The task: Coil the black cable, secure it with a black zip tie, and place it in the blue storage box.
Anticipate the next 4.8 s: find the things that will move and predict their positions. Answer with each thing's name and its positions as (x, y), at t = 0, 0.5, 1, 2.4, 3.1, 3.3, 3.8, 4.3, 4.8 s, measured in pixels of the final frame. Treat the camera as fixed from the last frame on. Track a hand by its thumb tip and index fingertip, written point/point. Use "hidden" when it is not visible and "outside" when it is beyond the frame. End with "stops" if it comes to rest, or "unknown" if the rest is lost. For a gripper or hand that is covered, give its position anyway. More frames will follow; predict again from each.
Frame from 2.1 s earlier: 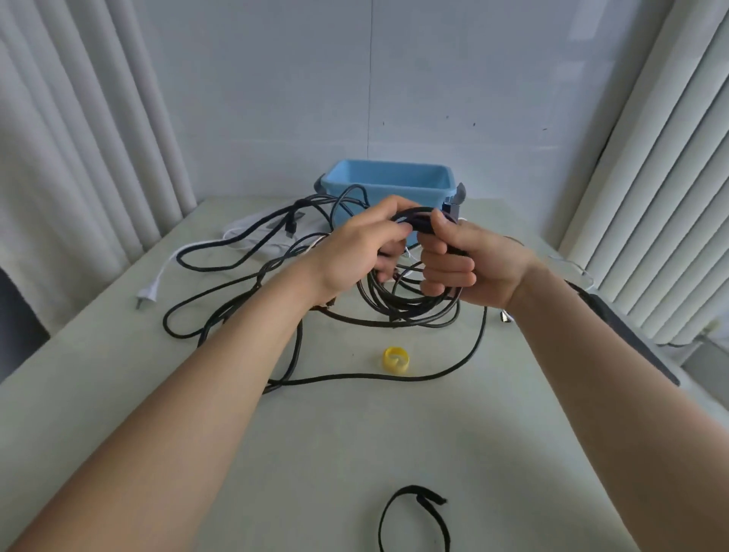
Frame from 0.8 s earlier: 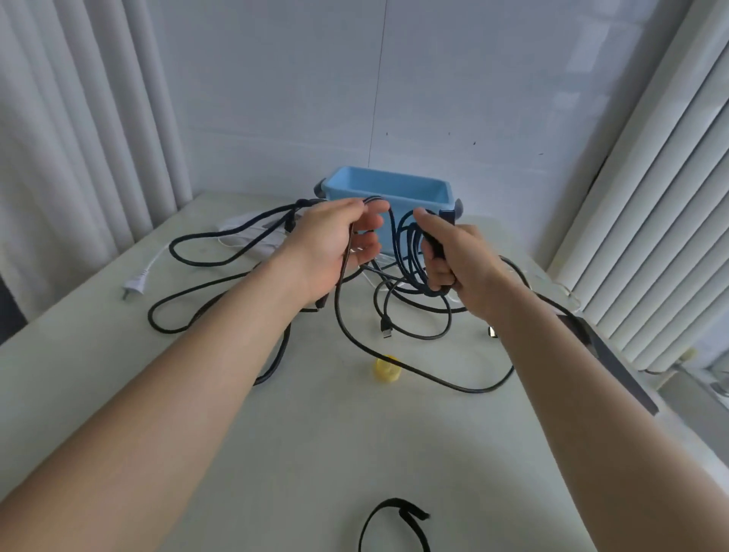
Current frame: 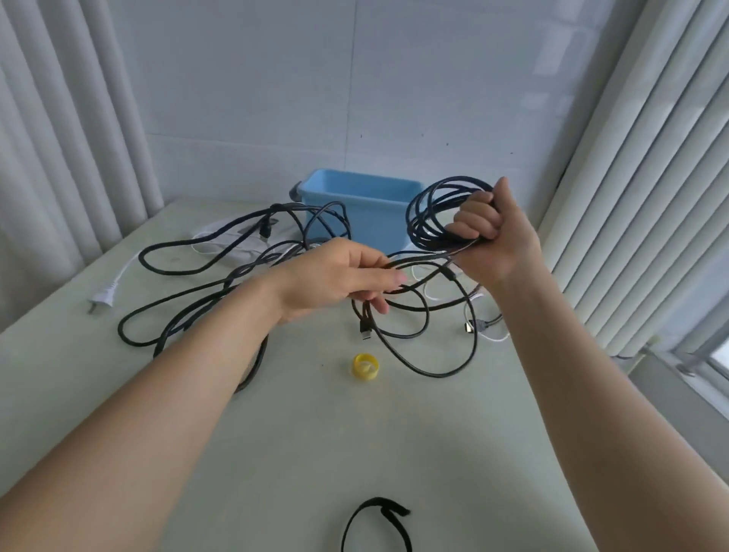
black USB cable: (439, 233) (443, 229) (376, 252) (468, 191) (383, 243) (397, 209) (387, 250) (397, 235) (418, 217)
left hand: (410, 280)/(392, 299) (323, 214)/(316, 229) (344, 201)/(364, 199) (355, 218)/(339, 219) (308, 204)/(320, 198) (335, 201)/(352, 187) (382, 230)/(399, 193) (387, 247)/(363, 211) (371, 256)/(373, 275)
right hand: (498, 181)/(487, 203) (488, 164)/(487, 207) (360, 219)/(369, 253) (530, 132)/(521, 177) (382, 194)/(422, 221) (364, 205)/(392, 235) (403, 201)/(374, 206) (426, 182)/(415, 199) (449, 175)/(463, 209)

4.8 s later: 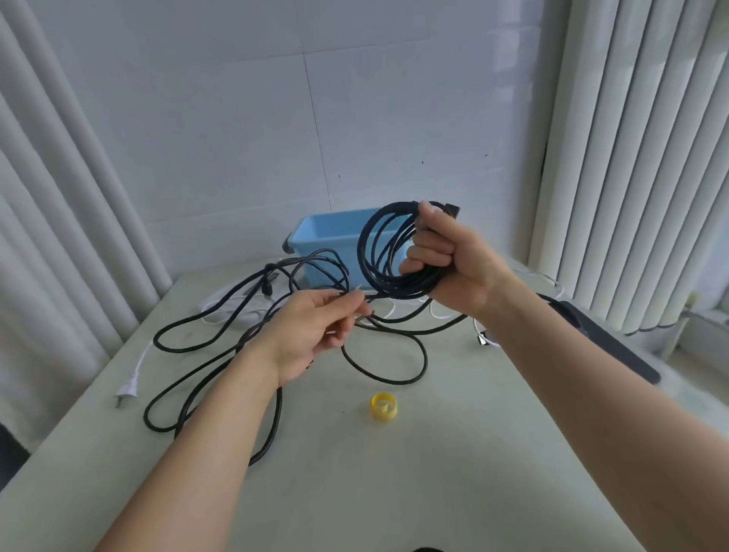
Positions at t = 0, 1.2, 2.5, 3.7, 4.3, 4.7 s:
black USB cable: (399, 250) (364, 422) (398, 434) (400, 406) (377, 352) (391, 361)
black strap tie: (428, 549) (428, 549) (392, 419) (329, 390) (321, 379) (310, 378)
left hand: (363, 297)/(370, 314) (344, 402)/(350, 386) (370, 426)/(374, 427) (327, 413)/(329, 351) (340, 389)/(300, 365) (339, 382)/(302, 355)
right hand: (417, 205)/(439, 233) (354, 416)/(351, 391) (393, 402)/(396, 407) (401, 382)/(401, 378) (392, 357)/(385, 369) (404, 366)/(399, 375)

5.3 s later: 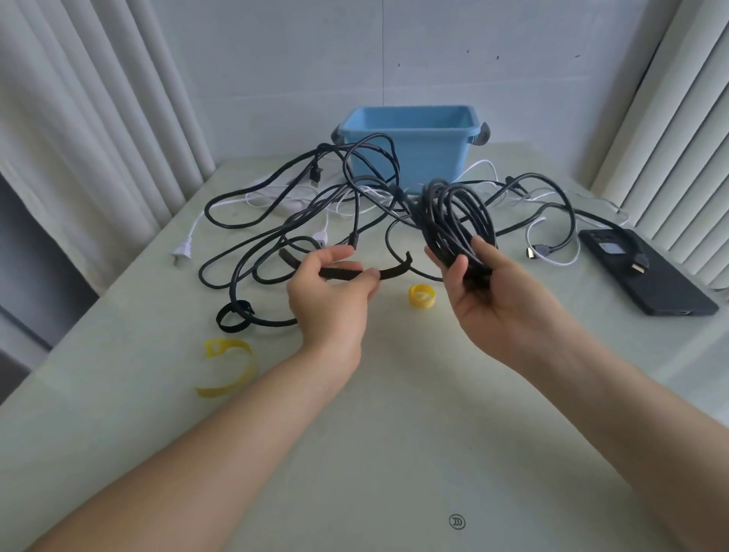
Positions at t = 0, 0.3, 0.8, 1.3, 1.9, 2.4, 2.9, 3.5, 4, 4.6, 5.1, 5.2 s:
black USB cable: (453, 228) (419, 233) (431, 248) (402, 277) (404, 350) (409, 347) (420, 349) (418, 342) (418, 328) (410, 321) (403, 326) (400, 328)
black strap tie: (347, 272) (349, 272) (410, 268) (446, 299) (414, 286) (418, 280) (402, 266) (416, 282) (421, 279) (420, 269) (413, 272) (410, 274)
left hand: (376, 275)/(355, 253) (385, 276)/(365, 254) (415, 265)/(382, 250) (381, 258)/(367, 250) (395, 305)/(397, 287) (386, 287)/(407, 279) (396, 260)/(400, 207) (405, 271)/(405, 266) (412, 301)/(420, 295) (413, 279)/(374, 254) (396, 270)/(405, 272) (394, 263)/(403, 268)
right hand: (461, 237)/(440, 242) (436, 242)/(412, 249) (452, 245)/(436, 257) (420, 256)/(440, 249) (388, 311)/(377, 267) (396, 299)/(398, 289) (407, 287)/(429, 290) (420, 264)/(404, 285) (431, 260)/(412, 275) (427, 262)/(411, 275) (416, 271)/(406, 265) (413, 276)/(404, 264)

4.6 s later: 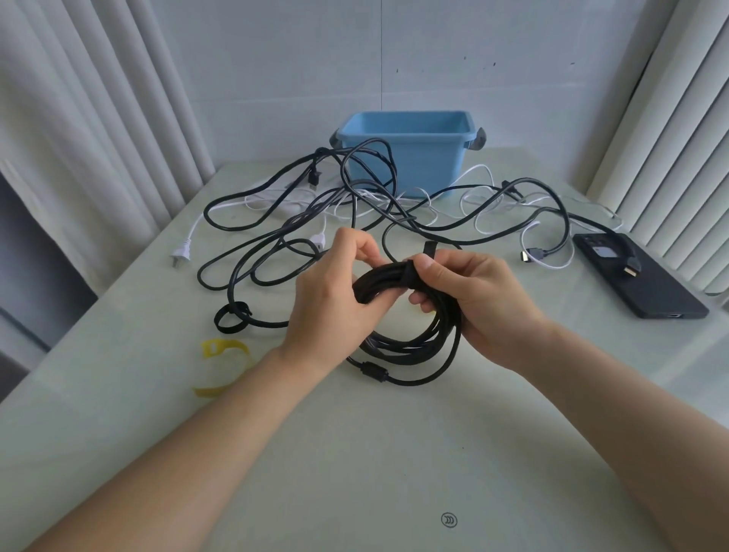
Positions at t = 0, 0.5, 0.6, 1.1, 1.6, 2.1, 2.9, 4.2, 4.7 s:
black USB cable: (404, 322) (397, 327) (395, 329) (392, 340) (404, 343) (404, 335) (404, 332) (418, 227) (442, 91)
black strap tie: (415, 271) (407, 274) (404, 276) (395, 271) (413, 283) (411, 278) (410, 280) (447, 186) (481, 57)
left hand: (408, 281)/(369, 256) (391, 273)/(400, 274) (389, 265)/(398, 270) (392, 256)/(391, 246) (392, 275)/(396, 274) (408, 291)/(391, 281) (414, 291)/(385, 280) (388, 190)/(390, 190) (373, 90)/(380, 89)
right hand: (421, 264)/(406, 277) (411, 273)/(400, 267) (407, 278)/(398, 266) (394, 276)/(405, 289) (411, 272)/(422, 287) (416, 264)/(408, 279) (420, 266)/(404, 282) (453, 224)/(441, 224) (476, 90)/(469, 85)

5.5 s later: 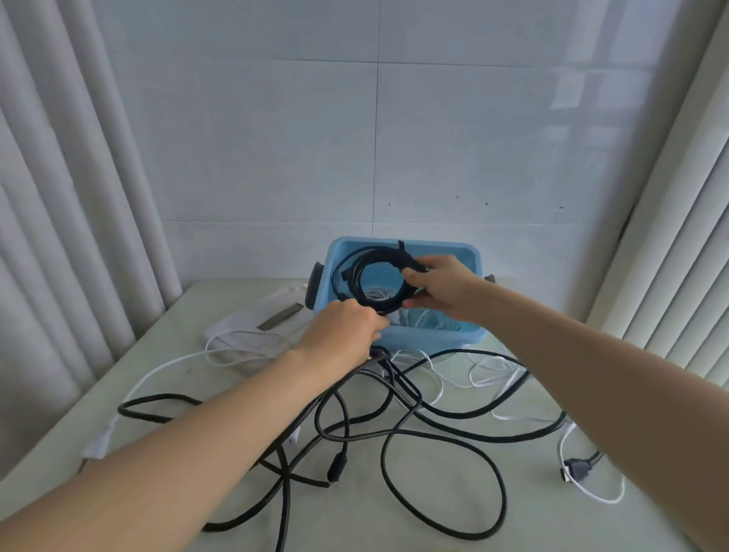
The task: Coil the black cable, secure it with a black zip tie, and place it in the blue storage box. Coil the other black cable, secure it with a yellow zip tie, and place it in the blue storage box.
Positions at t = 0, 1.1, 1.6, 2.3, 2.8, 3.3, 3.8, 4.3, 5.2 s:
black USB cable: (382, 278) (379, 296) hidden hidden hidden hidden hidden hidden hidden
thick black HDMI cable: (382, 381) (382, 381) (382, 381) (350, 383) (380, 300) (366, 318) (429, 350) (469, 317) (409, 292)
left hand: (376, 327)/(384, 324) (381, 331)/(396, 320) (373, 319)/(378, 304) (268, 434)/(275, 439) (246, 280)/(258, 270) (240, 250)/(244, 234) (411, 377)/(406, 384) (458, 322)/(485, 329) (304, 185)/(322, 204)
right hand: (402, 276)/(399, 276) (392, 323)/(384, 292) (446, 378)/(438, 363) (462, 487)/(461, 440) (473, 426)/(480, 394) (489, 350)/(502, 369) (494, 329)/(505, 329) (413, 384)/(414, 376) (485, 458)/(485, 436)

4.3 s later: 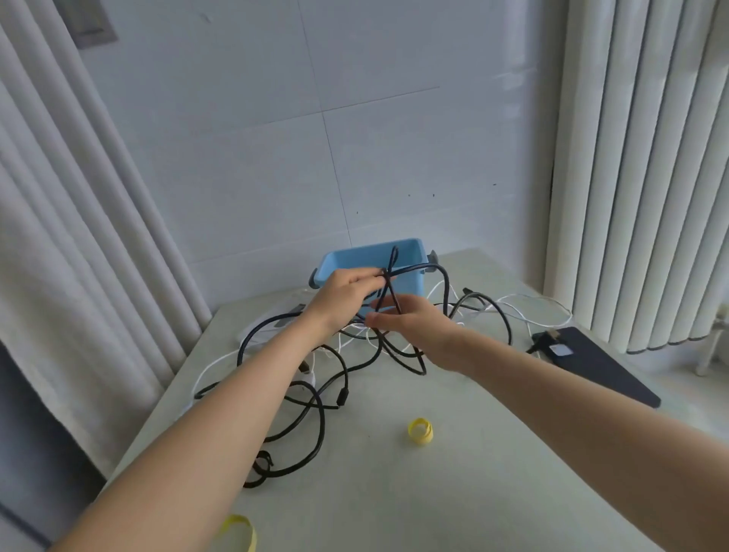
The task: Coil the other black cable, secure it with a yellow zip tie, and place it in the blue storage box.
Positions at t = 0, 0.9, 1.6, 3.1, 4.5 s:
thick black HDMI cable: (393, 273) (356, 267) (332, 298) (369, 292) (395, 284)
left hand: (385, 277)/(401, 277) (278, 218)/(290, 226) (251, 255)/(262, 257) (330, 291)/(342, 290) (349, 334)/(340, 305)
right hand: (366, 319)/(369, 317) (429, 361)/(427, 348) (469, 329)/(460, 321) (440, 223)/(430, 254) (452, 248)/(459, 264)

